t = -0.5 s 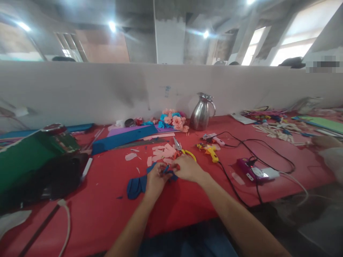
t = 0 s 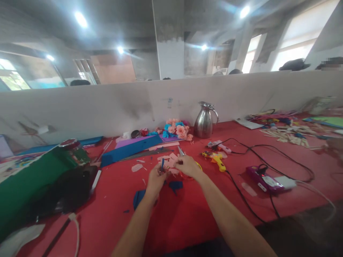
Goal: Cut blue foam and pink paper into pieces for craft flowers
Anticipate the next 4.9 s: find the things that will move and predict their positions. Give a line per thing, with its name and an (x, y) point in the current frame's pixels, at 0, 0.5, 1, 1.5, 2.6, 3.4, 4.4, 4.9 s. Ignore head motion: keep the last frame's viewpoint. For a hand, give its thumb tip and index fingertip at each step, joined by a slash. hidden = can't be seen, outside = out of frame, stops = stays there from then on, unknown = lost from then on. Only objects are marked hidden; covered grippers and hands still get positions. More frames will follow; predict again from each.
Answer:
thin stem with blue foam bud: (162, 164) (154, 161) (158, 162) (165, 164) (168, 168) (168, 170) (168, 169) (165, 167)
blue foam petal: (176, 186) (178, 185) (171, 166) (173, 165) (172, 167) (171, 167) (171, 165) (165, 161)
left hand: (171, 172)/(167, 171) (157, 165)/(158, 165) (160, 166)/(163, 166) (167, 169)/(166, 168) (170, 172)/(169, 170) (171, 173)/(170, 172) (170, 173)/(169, 173) (166, 171)/(164, 169)
right hand: (176, 165)/(176, 169) (176, 184)/(175, 184) (169, 166)/(167, 163) (174, 158)/(173, 159) (172, 160)/(171, 162) (173, 161)/(171, 162) (171, 165)/(171, 158) (169, 170)/(169, 165)

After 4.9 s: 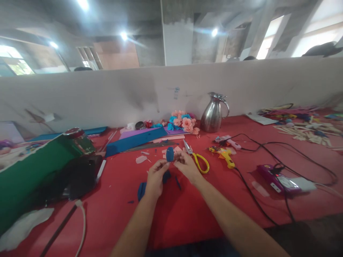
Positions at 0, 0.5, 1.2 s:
right hand: (174, 163)/(174, 159) (167, 167)/(168, 167) (166, 167)/(167, 168)

